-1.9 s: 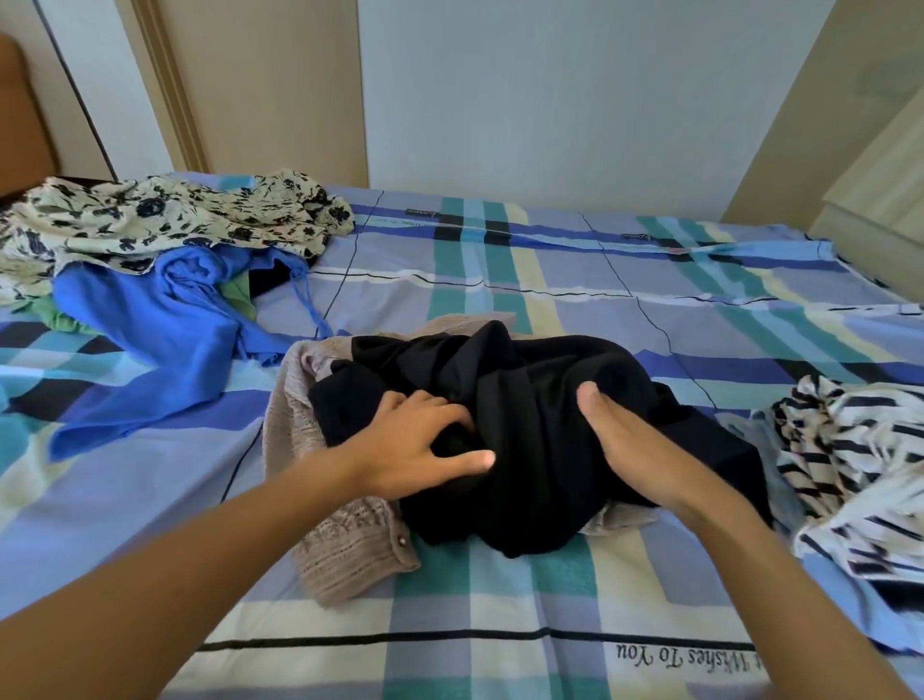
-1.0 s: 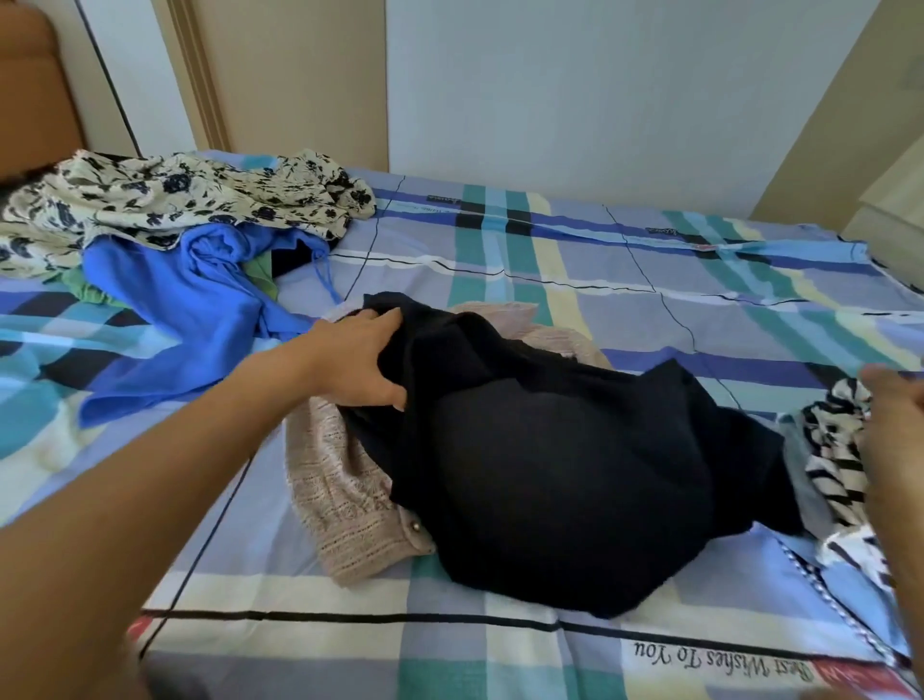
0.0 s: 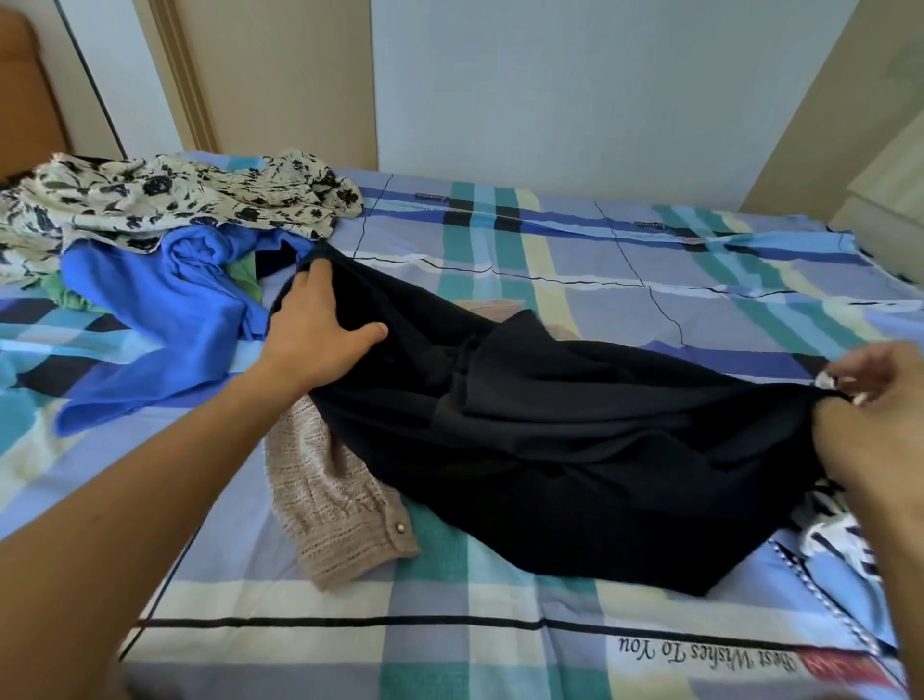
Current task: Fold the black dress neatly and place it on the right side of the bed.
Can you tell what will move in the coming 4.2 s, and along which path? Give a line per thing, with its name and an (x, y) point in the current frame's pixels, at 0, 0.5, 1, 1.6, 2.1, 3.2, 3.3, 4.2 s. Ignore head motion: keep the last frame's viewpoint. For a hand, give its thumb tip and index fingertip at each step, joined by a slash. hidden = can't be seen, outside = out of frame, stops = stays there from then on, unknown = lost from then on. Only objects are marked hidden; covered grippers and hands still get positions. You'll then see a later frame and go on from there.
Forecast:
black dress with beige sleeves and collar: (534, 440) (526, 454) (531, 464) (524, 496) (451, 512) (449, 524) (449, 524) outside
left hand: (386, 325)/(337, 295) (400, 370)/(351, 274) (361, 325)/(328, 336) (492, 477)/(522, 452) (441, 370)/(434, 366) (392, 381)/(367, 328) (372, 412)/(369, 327) unknown
right hand: (820, 409)/(819, 372) (619, 405)/(603, 396) (670, 515)/(612, 467) (572, 418)/(573, 400) (489, 497)/(465, 494) (540, 419)/(580, 456) (537, 420)/(579, 436) unknown

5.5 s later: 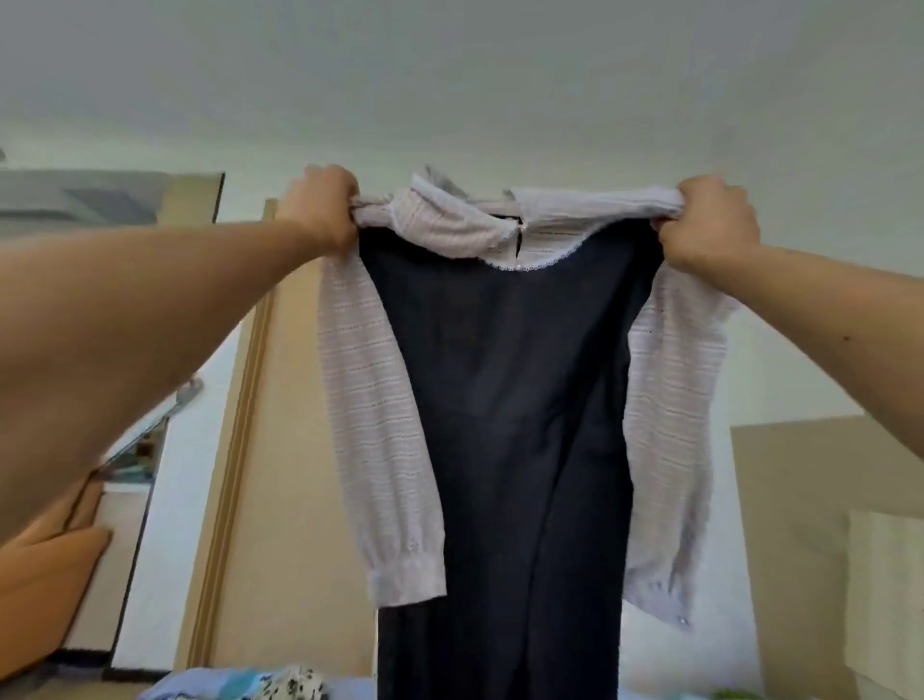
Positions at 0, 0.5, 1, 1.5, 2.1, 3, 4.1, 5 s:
black dress with beige sleeves and collar: (513, 462) (503, 447) outside outside outside outside outside outside
left hand: (343, 220)/(347, 218) (300, 137)/(304, 168) (349, 527)/(333, 541) (359, 652)/(343, 625) outside outside outside outside
right hand: (666, 229)/(671, 226) (706, 168)/(717, 156) (705, 653)/(681, 622) (575, 697)/(592, 644) outside outside outside outside

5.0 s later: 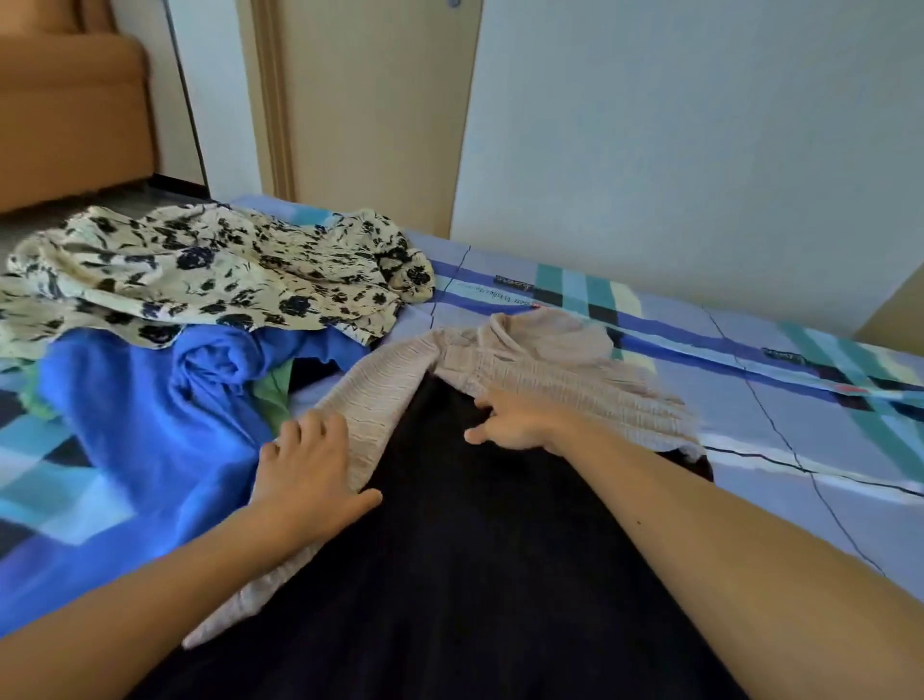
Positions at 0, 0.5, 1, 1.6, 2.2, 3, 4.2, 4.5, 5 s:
black dress with beige sleeves and collar: (476, 534) (401, 584) (446, 544) (537, 508) (532, 503) (520, 498) outside outside outside
left hand: (389, 488)/(342, 432) (299, 345)/(290, 369) (404, 315)/(421, 359) (436, 382)/(437, 355) (502, 324)/(490, 327) (500, 381)/(474, 357) outside outside outside
right hand: (467, 431)/(479, 399) (285, 425)/(303, 411) (378, 380)/(441, 310) (619, 286)/(601, 306) (664, 383)/(671, 414) (588, 409)/(626, 388) outside outside outside

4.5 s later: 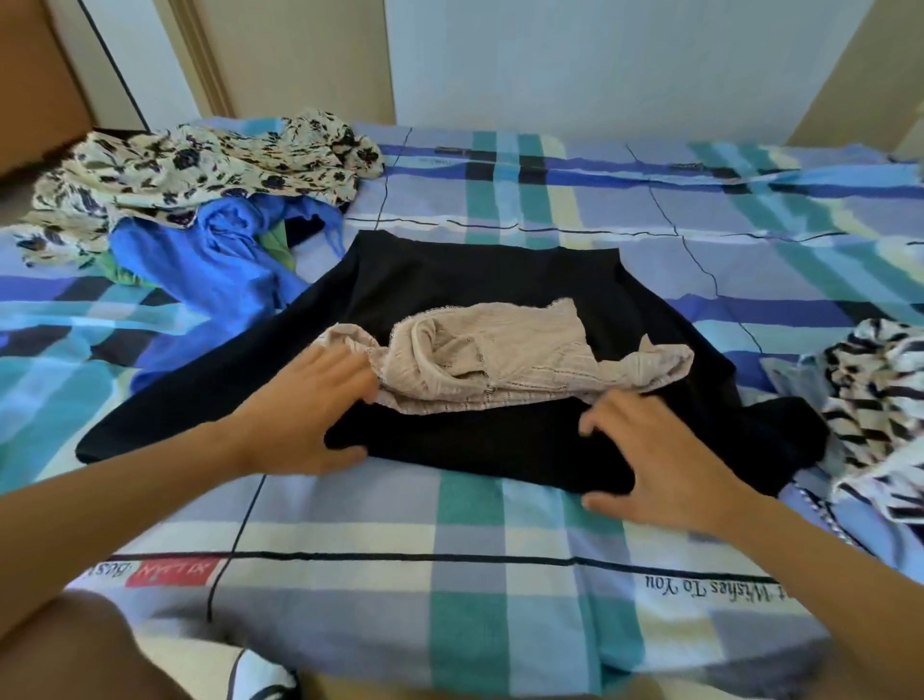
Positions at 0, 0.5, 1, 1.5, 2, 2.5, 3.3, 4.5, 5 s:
black dress with beige sleeves and collar: (484, 368) (478, 348) (477, 357) (480, 334) (474, 419) (473, 411) (478, 402) (503, 443) (506, 485)
left hand: (362, 452)/(365, 401) (317, 359)/(347, 351) (357, 401)/(352, 386) (339, 315)/(335, 319) (350, 417)/(346, 420) (313, 503)/(346, 408) (309, 424)/(307, 393) (399, 517)/(418, 484) (352, 370)/(346, 370)
right hand: (584, 500)/(582, 433) (630, 398)/(632, 372) (585, 444)/(587, 423) (618, 356)/(629, 384) (610, 425)/(616, 425) (624, 510)/(619, 411) (702, 442)/(718, 446) (882, 438)/(872, 471) (711, 457)/(710, 460)

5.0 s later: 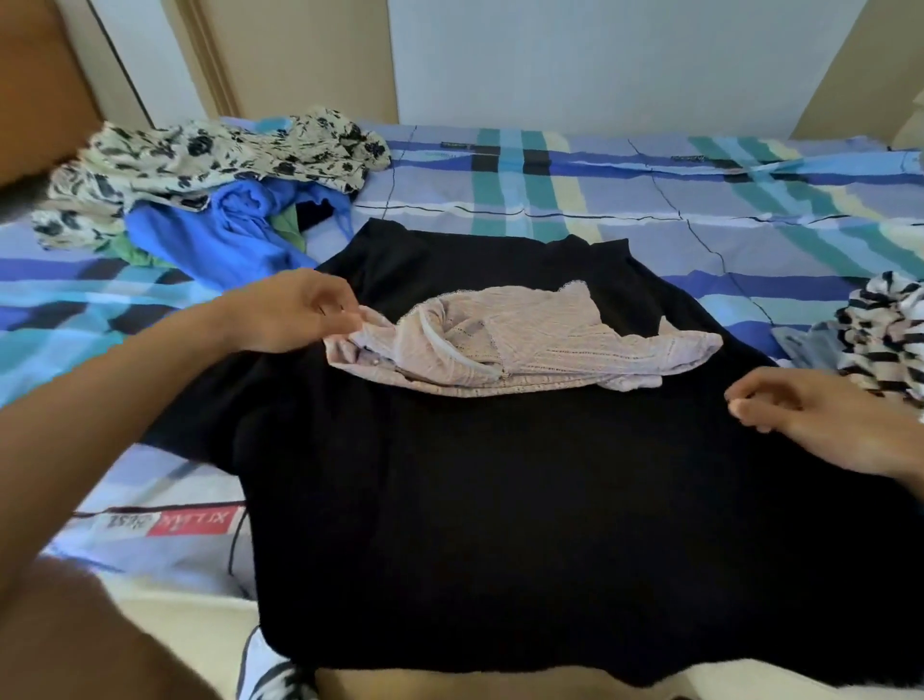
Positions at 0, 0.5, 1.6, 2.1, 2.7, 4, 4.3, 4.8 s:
black dress with beige sleeves and collar: (520, 440) (485, 423) (417, 435) (484, 439) (473, 454) (466, 347) (469, 348) (474, 372)
left hand: (367, 325)/(360, 328) (193, 395)/(187, 392) (124, 397)/(84, 340) (406, 349)/(449, 307) (309, 472)/(386, 459) (353, 178)/(343, 170) (327, 196)/(313, 185) (231, 361)/(297, 337)
right hand: (724, 409)/(724, 413) (596, 415)/(587, 411) (372, 438)/(353, 360) (600, 366)/(551, 311) (647, 558)/(560, 476) (617, 194)/(626, 175) (650, 217)/(659, 204) (710, 419)/(699, 396)

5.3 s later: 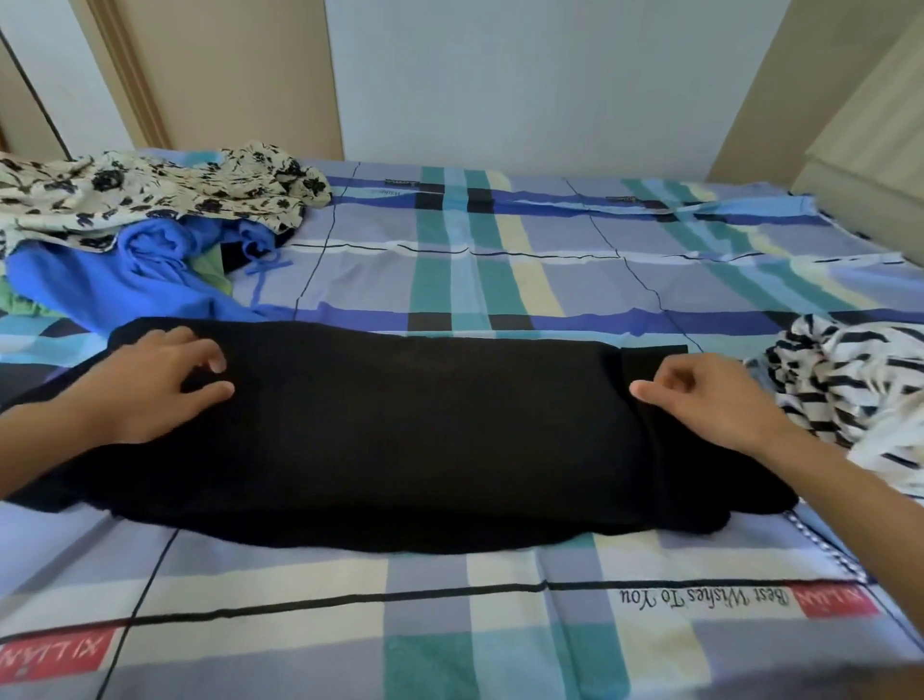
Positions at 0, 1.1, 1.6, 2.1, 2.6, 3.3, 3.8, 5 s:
black dress with beige sleeves and collar: (404, 433) (437, 442) (442, 445) (467, 449) (437, 436) (407, 431) (402, 426) (333, 428)
left hand: (232, 389)/(218, 383) (422, 401)/(411, 365) (431, 390)/(420, 365) (428, 348)/(417, 343) (551, 427)/(554, 375) (603, 529)/(606, 471) (598, 391)/(600, 414) (485, 457)/(471, 360)
right hand: (630, 385)/(664, 402) (686, 397)/(703, 414) (680, 337)/(692, 338) (769, 340)/(760, 348) (679, 383)/(741, 336) (670, 435)/(706, 416) (657, 375)/(687, 317) (503, 418)/(507, 372)

